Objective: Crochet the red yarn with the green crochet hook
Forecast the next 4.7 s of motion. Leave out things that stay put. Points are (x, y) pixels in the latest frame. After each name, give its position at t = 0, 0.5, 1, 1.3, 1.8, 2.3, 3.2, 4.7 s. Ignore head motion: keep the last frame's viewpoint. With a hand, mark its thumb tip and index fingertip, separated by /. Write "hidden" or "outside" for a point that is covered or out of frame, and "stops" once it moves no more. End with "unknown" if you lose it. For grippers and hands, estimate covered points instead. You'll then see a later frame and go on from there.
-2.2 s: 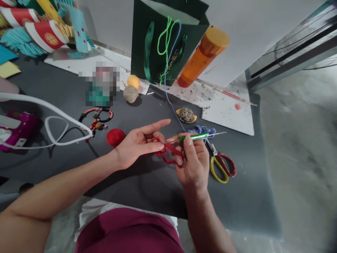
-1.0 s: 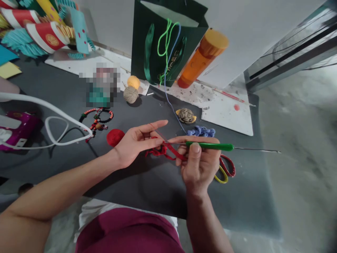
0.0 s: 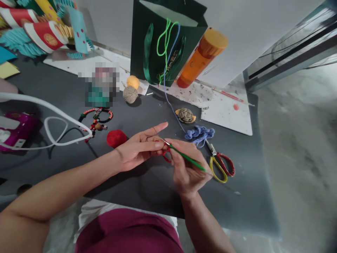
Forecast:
green crochet hook: (187, 158) (196, 139) (180, 165) (190, 151) (196, 137) (195, 137) (205, 141) (200, 139)
left hand: (165, 144)/(169, 125) (166, 144)/(170, 124) (167, 144)/(168, 123) (165, 145)/(170, 126) (165, 148)/(172, 132) (167, 146)/(172, 127) (168, 143)/(171, 126) (165, 143)/(169, 124)
right hand: (170, 149)/(169, 145) (187, 138)/(181, 139) (164, 150)/(164, 146) (173, 145)/(171, 142) (189, 136)/(181, 138) (189, 134)/(182, 138) (192, 139)/(186, 141) (193, 137)/(184, 138)

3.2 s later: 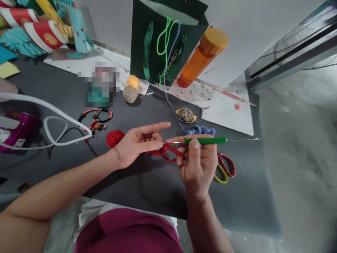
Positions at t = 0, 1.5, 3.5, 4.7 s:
left hand: (167, 143)/(171, 126) (164, 143)/(168, 124) (162, 148)/(171, 128) (166, 144)/(171, 125)

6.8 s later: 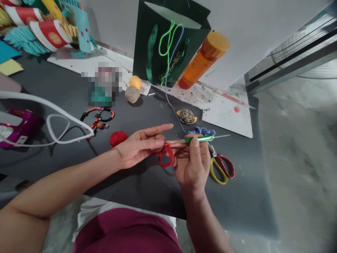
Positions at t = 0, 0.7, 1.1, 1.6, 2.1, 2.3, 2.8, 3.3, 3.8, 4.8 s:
green crochet hook: (200, 139) (186, 155) (182, 160) (196, 146) (186, 142) (190, 141) (197, 137) (203, 137) (197, 153) (202, 140)
left hand: (167, 144)/(171, 126) (166, 144)/(169, 124) (168, 144)/(165, 115) (165, 145)/(168, 124) (169, 150)/(173, 126) (168, 146)/(173, 126) (167, 144)/(171, 124) (166, 141)/(171, 125) (167, 140)/(167, 122) (165, 143)/(170, 126)
right hand: (192, 138)/(185, 139) (171, 148)/(171, 144) (167, 147)/(167, 143) (182, 143)/(179, 140) (180, 140)/(175, 140) (181, 137)/(175, 139) (191, 135)/(183, 137) (195, 136)/(187, 139) (177, 147)/(174, 142) (194, 138)/(187, 138)

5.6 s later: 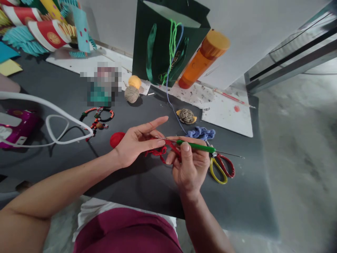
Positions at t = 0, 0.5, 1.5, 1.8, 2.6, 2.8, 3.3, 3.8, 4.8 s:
green crochet hook: (196, 146) (194, 149) (203, 146) (196, 137) (202, 137) (203, 138) (208, 142) (207, 142) (193, 154)
left hand: (167, 142)/(167, 118) (166, 141)/(166, 115) (165, 144)/(169, 124) (167, 149)/(174, 129) (168, 145)/(173, 125) (167, 145)/(173, 124) (166, 145)/(171, 124) (166, 146)/(171, 124) (166, 140)/(165, 135)
right hand: (182, 141)/(179, 141) (179, 144)/(177, 141) (187, 143)/(184, 141) (188, 136)/(181, 138) (195, 134)/(188, 139) (194, 135)/(188, 139) (194, 140)/(190, 143) (194, 139)/(189, 142) (174, 147)/(169, 143)

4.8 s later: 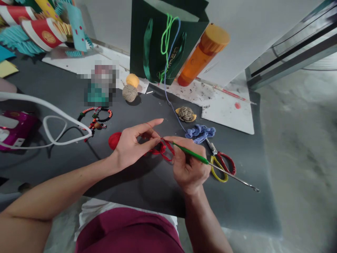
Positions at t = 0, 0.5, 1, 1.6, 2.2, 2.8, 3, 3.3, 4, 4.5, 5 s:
green crochet hook: (192, 153) (182, 160) (200, 138) (189, 147) (180, 155) (183, 153) (185, 151) (191, 145) (186, 140) (177, 137) (196, 124)
red yarn crochet piece: (163, 150) (162, 155) (159, 151) (161, 153) (158, 156) (162, 154) (163, 155) (164, 155) (163, 157) (161, 153) (172, 140)
left hand: (164, 140)/(164, 134) (165, 142)/(169, 126) (163, 142)/(167, 123) (165, 142)/(167, 121) (164, 144)/(167, 125) (164, 148)/(171, 122) (166, 145)/(159, 110) (165, 146)/(161, 115) (164, 150)/(171, 119) (166, 142)/(162, 113) (176, 132)/(166, 104)
right hand: (173, 147)/(168, 142) (165, 148)/(164, 144) (191, 137)/(185, 137) (172, 143)/(170, 140) (166, 147)/(167, 144) (169, 150)/(173, 147) (170, 148)/(172, 146) (178, 143)/(176, 142) (179, 138)/(172, 140) (168, 134)/(163, 137) (188, 119)/(179, 125)

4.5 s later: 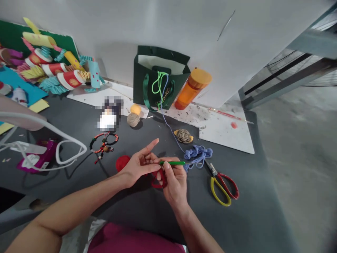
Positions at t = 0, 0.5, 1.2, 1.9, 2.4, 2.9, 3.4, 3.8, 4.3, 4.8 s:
green crochet hook: (173, 163) (187, 152) (188, 152) (192, 157) (177, 173) (192, 165) (183, 161) (177, 175) (191, 162) (184, 155)
red yarn crochet piece: (159, 177) (168, 166) (167, 166) (167, 167) (162, 166) (167, 167) (166, 168) (161, 167) (166, 169) (166, 171)
left hand: (163, 168)/(160, 138) (170, 160)/(163, 132) (163, 157)/(161, 138) (163, 158)/(160, 139) (163, 157)/(159, 136) (163, 160)/(163, 143) (166, 161)/(165, 143) (165, 159)/(162, 141) (163, 160)/(163, 144) (165, 164)/(168, 149)
right hand: (164, 161)/(161, 162) (179, 149)/(174, 152) (183, 151)/(178, 155) (181, 156)/(176, 158) (166, 163)/(164, 159) (179, 162)/(177, 161) (175, 157)/(172, 159) (166, 166)/(164, 162) (181, 160)/(177, 161) (179, 154)/(174, 158)

